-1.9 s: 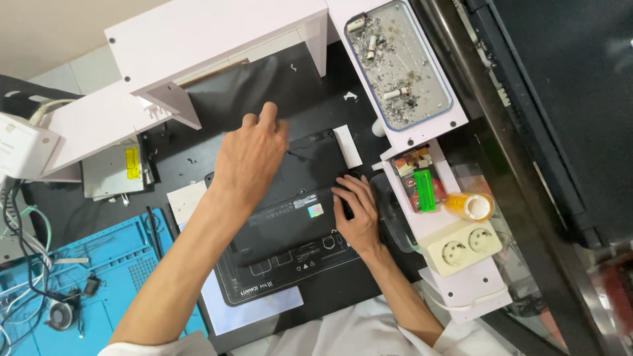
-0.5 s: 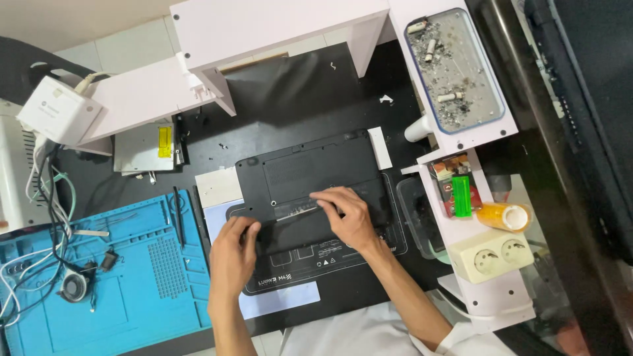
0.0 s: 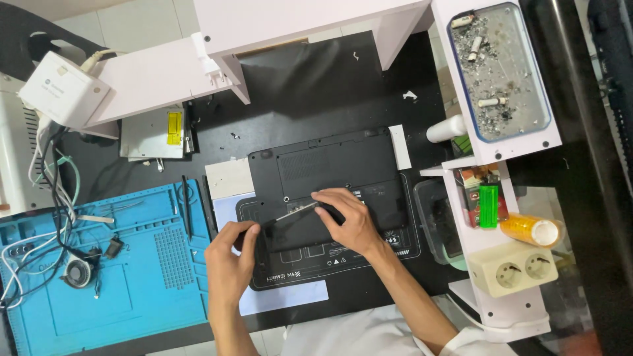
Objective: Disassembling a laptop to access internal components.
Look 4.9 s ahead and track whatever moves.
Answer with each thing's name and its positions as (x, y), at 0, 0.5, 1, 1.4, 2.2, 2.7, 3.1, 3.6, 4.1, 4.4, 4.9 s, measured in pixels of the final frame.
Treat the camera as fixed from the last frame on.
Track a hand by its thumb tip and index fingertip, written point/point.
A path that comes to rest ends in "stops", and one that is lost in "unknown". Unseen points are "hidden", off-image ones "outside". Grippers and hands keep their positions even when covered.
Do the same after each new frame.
dark-handled screwdriver: (273, 222) (216, 212) (232, 204) (245, 194) (316, 220) (349, 153) (333, 102) (314, 111) (240, 216) (243, 235) (244, 222)
flat black pry tool: (210, 206) (210, 206) (210, 206) (210, 206) (210, 206) (210, 206) hidden hidden hidden hidden (195, 202)
left hand: (255, 226)/(252, 226) (210, 227)/(207, 223) (225, 217)/(221, 211) (236, 211)/(232, 204) (298, 233)/(298, 223) (331, 157)/(324, 151) (323, 81)/(313, 103) (287, 95)/(294, 113) (244, 245)/(235, 229) (243, 248)/(233, 238) (200, 212)/(193, 207)
right hand: (318, 208)/(314, 197) (324, 204)/(323, 190) (341, 200)/(352, 178) (351, 202)/(393, 162) (360, 198)/(402, 166) (360, 196)/(393, 170) (360, 194)/(391, 169) (360, 196)/(388, 171) (361, 199)/(385, 177) stops

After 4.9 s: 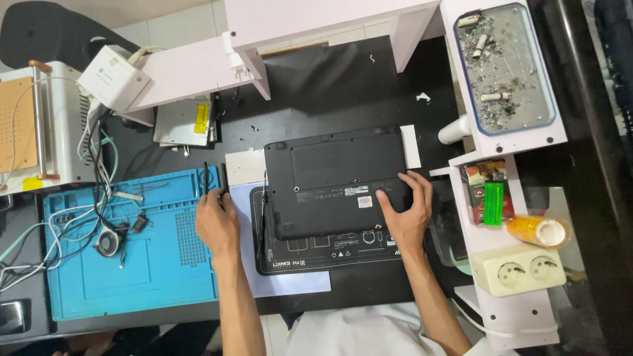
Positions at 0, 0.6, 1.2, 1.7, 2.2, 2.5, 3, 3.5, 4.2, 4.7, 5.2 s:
flat black pry tool: (224, 185) (219, 174) (339, 119) (362, 107) (359, 96) (357, 103) (351, 114) (351, 111) (222, 177) (266, 125) (279, 109)
left hand: (227, 194)/(221, 190) (222, 180)/(215, 186) (328, 119)/(326, 116) (365, 93)/(355, 98) (362, 77)/(351, 84) (362, 82)/(351, 93) (352, 90)/(347, 107) (352, 92)/(348, 111) (203, 173)/(212, 174) (257, 117)/(259, 119) (279, 99)/(277, 106)
right hand: (380, 192)/(402, 174) (380, 189)/(401, 173) (380, 189)/(399, 171) (377, 187)/(397, 170) (378, 186)/(398, 169) (377, 186)/(396, 170) (377, 186)/(402, 165) (365, 170)/(402, 140) (374, 169)/(398, 149) stops

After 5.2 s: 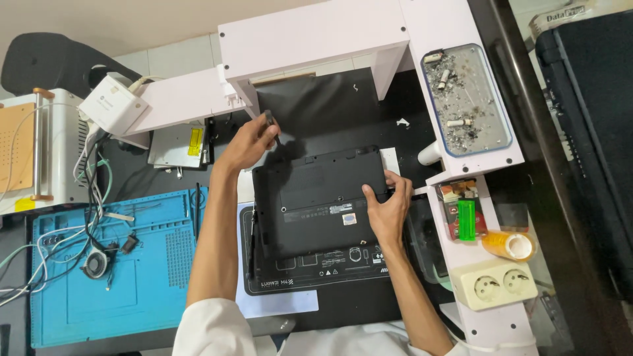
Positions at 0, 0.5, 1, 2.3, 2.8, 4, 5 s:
flat black pry tool: (276, 136) (281, 147) (283, 137) (285, 136) (289, 133) (251, 202) (252, 229)
black access panel with foil lining: (329, 181) (329, 181) (329, 181) (329, 181) (329, 181) (340, 216) (317, 203)
left hand: (276, 127)/(274, 133) (282, 146)/(280, 147) (277, 123)/(281, 133) (285, 135)/(287, 141) (289, 130)/(288, 142) (252, 205)/(259, 215) (262, 223)/(269, 226)
right hand: (364, 189)/(385, 173) (366, 187)/(386, 171) (367, 187)/(387, 170) (367, 186)/(386, 168) (367, 186)/(388, 168) (382, 203)/(389, 203) (387, 191)/(377, 177)

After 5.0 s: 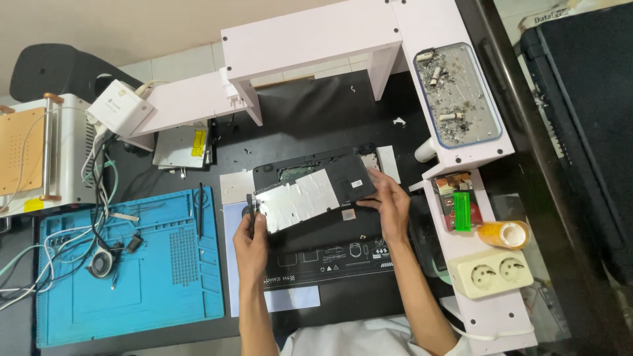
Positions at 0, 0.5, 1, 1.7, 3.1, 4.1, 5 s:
flat black pry tool: (251, 218) (224, 230) (220, 253) stops
black access panel with foil lining: (315, 195) (334, 121) (327, 98) (327, 109) stops
black laptop bottom case: (322, 203) (322, 203) (322, 203) (322, 203) (322, 203) (322, 193) (282, 218)
left hand: (261, 215)/(268, 218) (230, 234)/(235, 226) (226, 258)/(215, 247) (299, 245)/(281, 226) (330, 209)/(315, 195) (284, 223)/(269, 209) (243, 232)/(232, 221)
right hand: (383, 181)/(373, 168) (379, 122)/(379, 113) (362, 111)/(377, 90) (336, 198)/(340, 183) (370, 189)/(383, 177) (384, 179)/(387, 170) (350, 281)/(350, 223)

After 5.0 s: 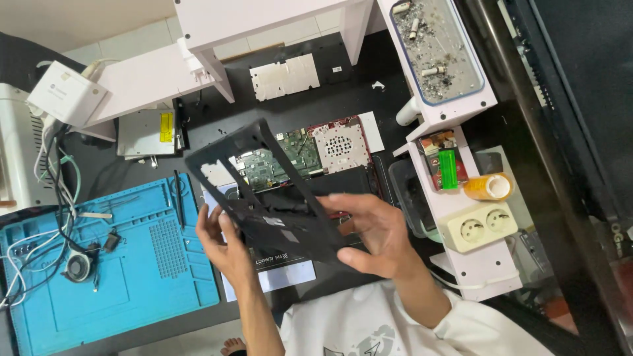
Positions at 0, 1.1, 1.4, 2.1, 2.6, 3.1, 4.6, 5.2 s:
black laptop bottom case: (265, 196) (291, 99) (287, 84) (286, 75) (286, 74) (287, 74) (300, 64) (300, 64)
left hand: (226, 215)/(212, 205) (217, 135)/(219, 122) (224, 119)/(229, 110) (239, 109)/(239, 104) (236, 104)/(235, 98) (227, 111)/(226, 111) (316, 206)/(296, 176) (301, 198)/(280, 171)
right hand: (341, 248)/(334, 189) (368, 103)/(375, 66) (355, 92)/(358, 52) (360, 57)/(357, 54) (350, 84)/(346, 70) (347, 84)/(345, 73) (334, 219)/(331, 166) (329, 220)/(328, 166)

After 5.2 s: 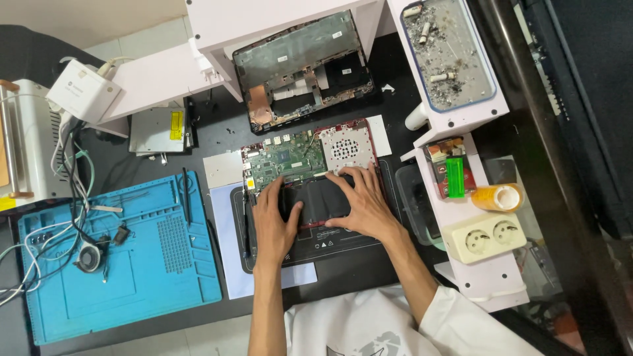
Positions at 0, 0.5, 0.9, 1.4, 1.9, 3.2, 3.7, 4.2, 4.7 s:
left hand: (300, 205)/(280, 177) (298, 202)/(277, 175) (296, 202)/(279, 176) (296, 201)/(279, 175) (295, 201)/(283, 180) (293, 202)/(281, 176) (296, 200)/(278, 174) (299, 198)/(281, 173) (252, 239)/(242, 238)
right hand: (329, 228)/(329, 173) (296, 217)/(300, 165) (294, 217)/(297, 165) (301, 212)/(296, 162) (300, 213)/(297, 164) (297, 205)/(302, 158) (318, 204)/(322, 159) (326, 222)/(321, 171) (327, 220)/(322, 174)

